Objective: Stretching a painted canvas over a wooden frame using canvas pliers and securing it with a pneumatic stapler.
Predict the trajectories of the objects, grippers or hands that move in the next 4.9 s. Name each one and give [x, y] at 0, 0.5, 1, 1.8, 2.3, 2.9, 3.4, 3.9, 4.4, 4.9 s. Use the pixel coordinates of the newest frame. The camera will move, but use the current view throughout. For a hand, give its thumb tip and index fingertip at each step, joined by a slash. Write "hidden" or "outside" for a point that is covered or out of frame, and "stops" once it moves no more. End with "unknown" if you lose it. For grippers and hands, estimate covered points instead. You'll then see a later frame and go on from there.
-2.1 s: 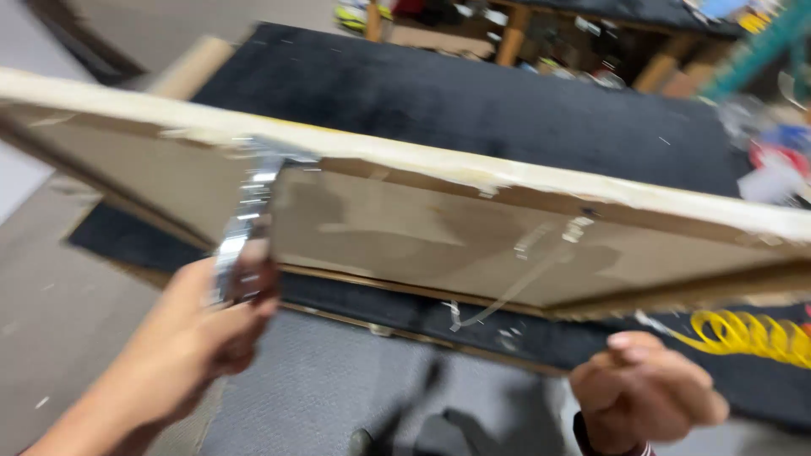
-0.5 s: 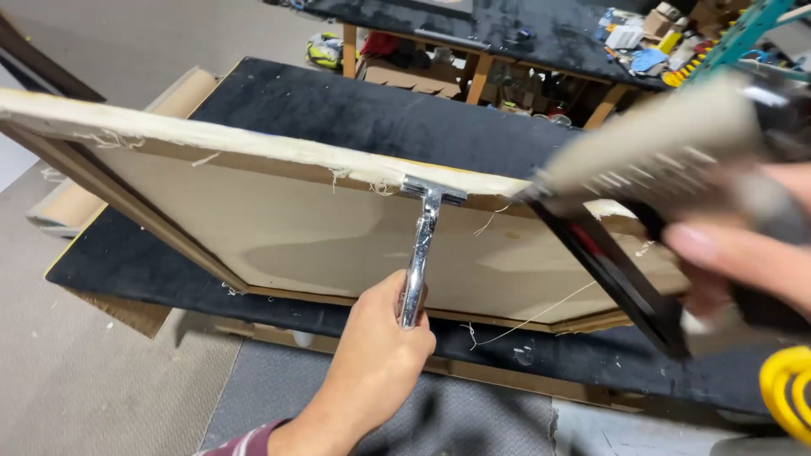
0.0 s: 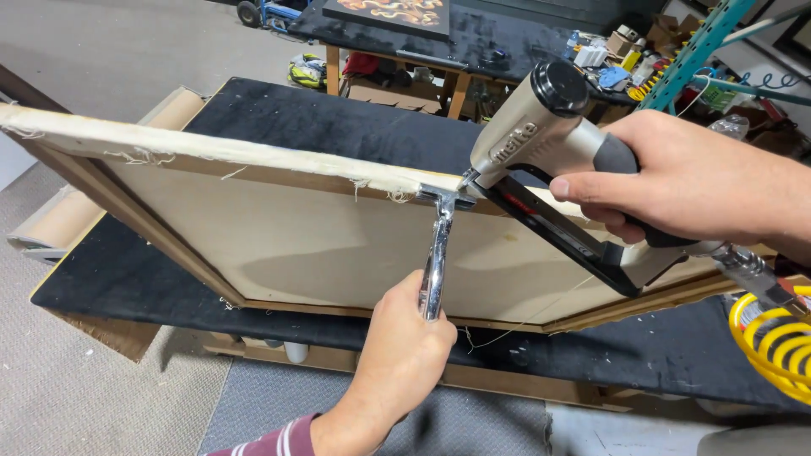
painted canvas on wooden frame: [393, 241] [413, 250] [462, 254] [474, 233] [454, 239] [443, 244] [446, 245] [482, 233] [497, 228] [498, 228]
chrome canvas pliers: [437, 251] [438, 250] [372, 237] [377, 220] [381, 216] [391, 217] [392, 206] [326, 193] [332, 194] [324, 199]
silver and black pneumatic stapler: [577, 171] [551, 159] [608, 282] [599, 268] [572, 103] [522, 119] [574, 155] [538, 239] [540, 246] [537, 246]
yellow coiled air hose: [776, 339] [780, 352] hidden hidden [727, 259] [713, 265] hidden hidden hidden hidden
left hand: [425, 327]/[423, 323] [432, 333]/[424, 325] [396, 305]/[393, 270] [386, 307]/[377, 293] [380, 294]/[369, 283] [388, 299]/[378, 285] [395, 289]/[381, 275] [344, 252]/[346, 240] [349, 258]/[344, 244] [319, 270]/[342, 249]
right hand: [548, 186]/[620, 228] [531, 172]/[592, 200] [610, 289]/[574, 173] [601, 291]/[573, 169] [552, 110]/[607, 139] [490, 129]/[571, 163] [563, 157]/[552, 128] [544, 258]/[515, 142] [552, 265]/[516, 149] [551, 265]/[514, 152]

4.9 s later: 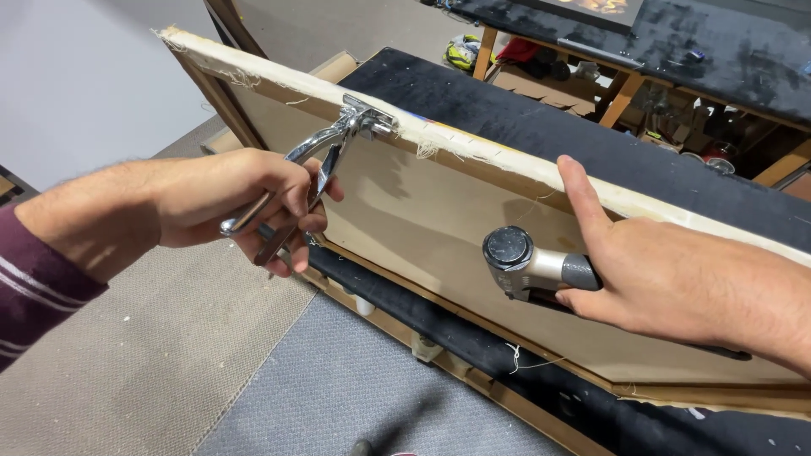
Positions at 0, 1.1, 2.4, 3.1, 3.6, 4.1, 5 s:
painted canvas on wooden frame: [501, 234] [507, 235] [500, 245] [507, 239] [517, 248] [523, 253] [536, 255]
chrome canvas pliers: [323, 152] [341, 173] [368, 121] [348, 116] [317, 182] [314, 180] [312, 158]
silver and black pneumatic stapler: [555, 272] [554, 277] [556, 280] [557, 280] [550, 285] [543, 277] [539, 279]
left hand: [292, 212]/[336, 205] [327, 249]/[336, 227] [342, 89]/[352, 92] [312, 122]/[331, 111] [309, 255]/[325, 235] [291, 243]/[337, 225] [285, 207]/[302, 222]
right hand: [561, 298]/[567, 158] [566, 301]/[573, 162] [567, 309]/[585, 169] [567, 309]/[583, 175] [565, 314]/[575, 177] [564, 304]/[567, 171] [554, 309]/[558, 173]

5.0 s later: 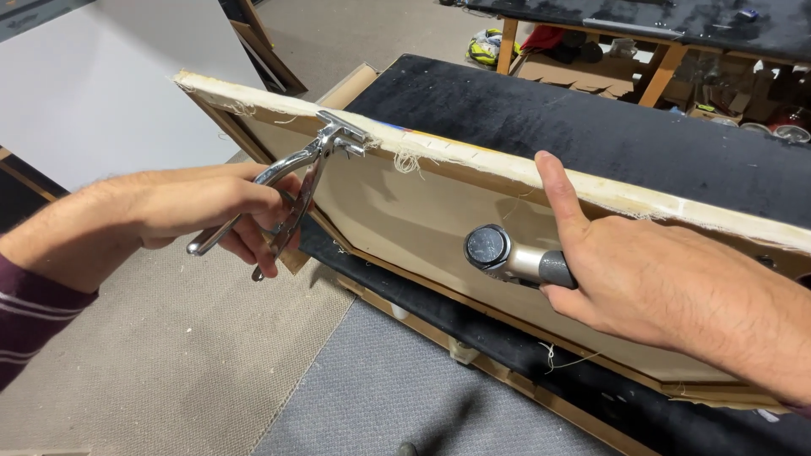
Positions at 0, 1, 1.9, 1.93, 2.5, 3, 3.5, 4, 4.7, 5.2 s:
painted canvas on wooden frame: [526, 241] [518, 240] [504, 234] [501, 233] [440, 233] [401, 232] [380, 225] [409, 224] [463, 216] [436, 203]
chrome canvas pliers: [302, 165] [295, 150] [322, 177] [323, 177] [337, 177] [344, 180] [335, 173] [322, 157] [273, 147] [306, 145]
silver and black pneumatic stapler: [535, 265] [531, 263] [533, 260] [533, 260] [505, 102] [433, 112] [404, 93] [506, 240] [526, 243] [539, 216]
yellow coiled air hose: hidden hidden hidden hidden [622, 375] [538, 357] [518, 349] hidden hidden hidden
left hand: [279, 212]/[299, 225] [276, 193]/[282, 209] [315, 250]/[317, 231] [315, 249]/[317, 230] [333, 243]/[320, 230] [334, 243]/[319, 231] [328, 239]/[310, 225] [311, 217]/[320, 203] [269, 209]/[277, 193] [308, 205]/[296, 190]
right hand: [552, 295]/[548, 155] [550, 292]/[547, 155] [550, 289]/[551, 150] [549, 290]/[549, 149] [482, 112]/[483, 72] [406, 114]/[404, 76] [377, 92]/[391, 78] [483, 206]/[514, 110] [505, 255]/[502, 156] [521, 221]/[514, 125]

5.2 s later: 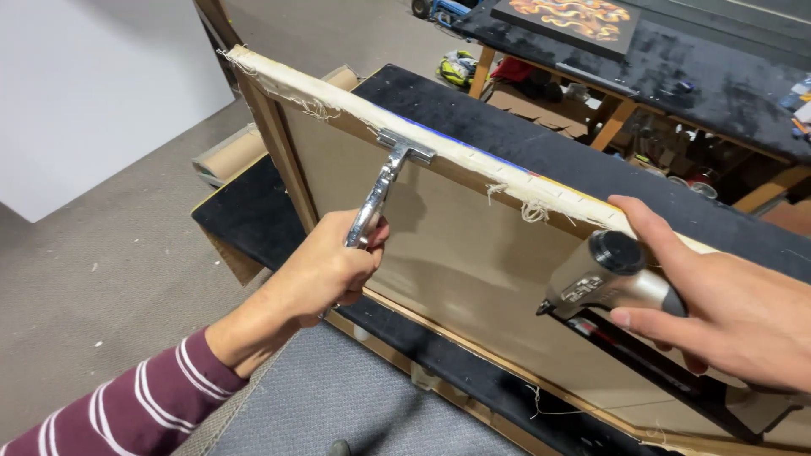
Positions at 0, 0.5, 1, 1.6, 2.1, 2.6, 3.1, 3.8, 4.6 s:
painted canvas on wooden frame: [532, 285] [495, 279] [475, 277] [483, 288] [500, 291] [522, 284] [524, 265] [473, 242] [443, 245]
chrome canvas pliers: [376, 196] [381, 198] [387, 199] [380, 197] [331, 170] [317, 161] [308, 146] [332, 159] [337, 168]
silver and black pneumatic stapler: [640, 310] [580, 149] [542, 144] [492, 127] [580, 295] [580, 296] [580, 290] [579, 245] [453, 96]
yellow coiled air hose: hidden [735, 438] [706, 417] [668, 399] hidden hidden hidden hidden [585, 314]
left hand: [370, 267]/[359, 249] [367, 262]/[353, 251] [369, 267]/[356, 250] [367, 266]/[349, 251] [332, 234]/[347, 211] [317, 211]/[307, 213] [305, 204]/[310, 198] [329, 224]/[318, 211] [324, 228]/[307, 216]
right hand: [621, 314]/[608, 204] [547, 121]/[552, 95] [500, 116]/[518, 114] [447, 97]/[441, 63] [563, 271]/[577, 189] [552, 298]/[554, 194] [554, 296]/[554, 186] [556, 253]/[528, 173] [414, 76]/[445, 101]

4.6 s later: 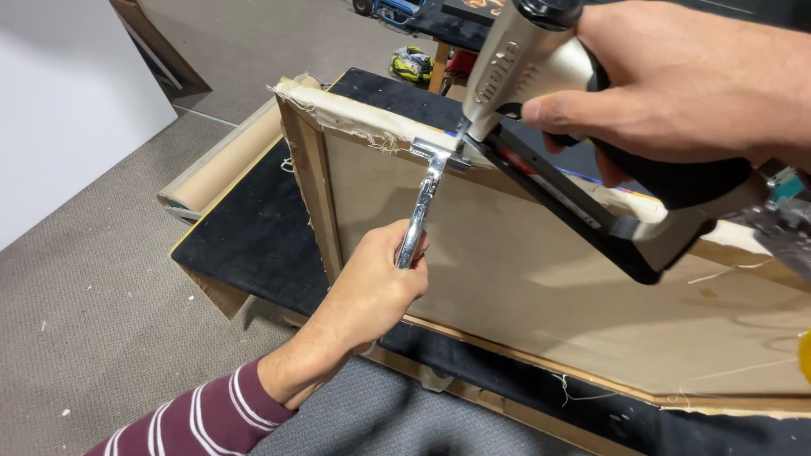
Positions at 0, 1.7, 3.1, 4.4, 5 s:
painted canvas on wooden frame: [558, 279] outside [573, 329] [541, 273] [538, 260]
chrome canvas pliers: [421, 209] outside [249, 184] [361, 186] [364, 185]
silver and black pneumatic stapler: [577, 133] hidden [604, 332] [595, 270] [592, 257]
left hand: [411, 273]/[399, 265] outside [303, 186]/[268, 167] [342, 110]/[330, 130] [355, 103]/[337, 123]

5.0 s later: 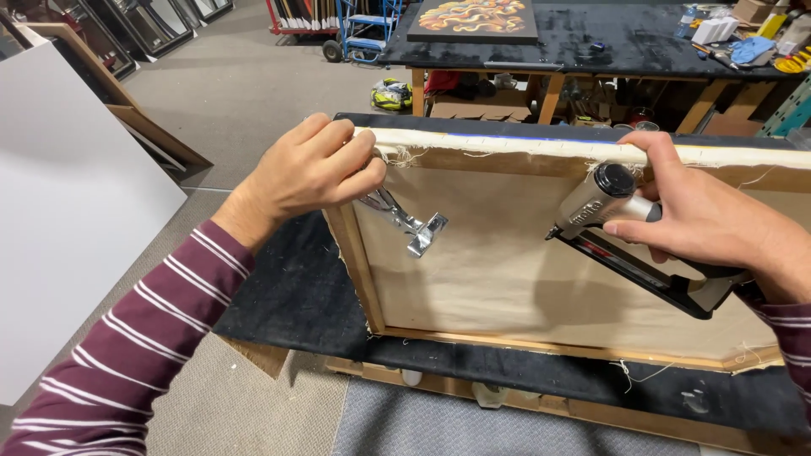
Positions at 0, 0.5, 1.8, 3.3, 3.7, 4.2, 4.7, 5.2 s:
painted canvas on wooden frame: [583, 247] [594, 247] [587, 258] [621, 276] [622, 281] [645, 282] [623, 264] [592, 252]
chrome canvas pliers: [397, 215] [390, 181] [409, 171] [305, 214] [277, 224] [285, 223] [305, 221] [307, 218]
silver and black pneumatic stapler: [634, 232] [635, 231] [643, 249] [637, 253] [640, 257] [643, 261] [630, 250] [624, 239]
left hand: [371, 142]/[359, 164] [363, 138]/[363, 146] [368, 145]/[381, 145] [304, 268]/[345, 257] [256, 277]/[321, 269] [280, 263]/[303, 277] [323, 291]/[320, 276] [325, 287]/[320, 269]
right hand: [614, 230]/[620, 158] [613, 227]/[622, 158] [620, 249]/[632, 173] [625, 258]/[623, 173] [629, 264]/[621, 176] [633, 269]/[622, 184] [617, 257]/[611, 173] [616, 248]/[612, 164]

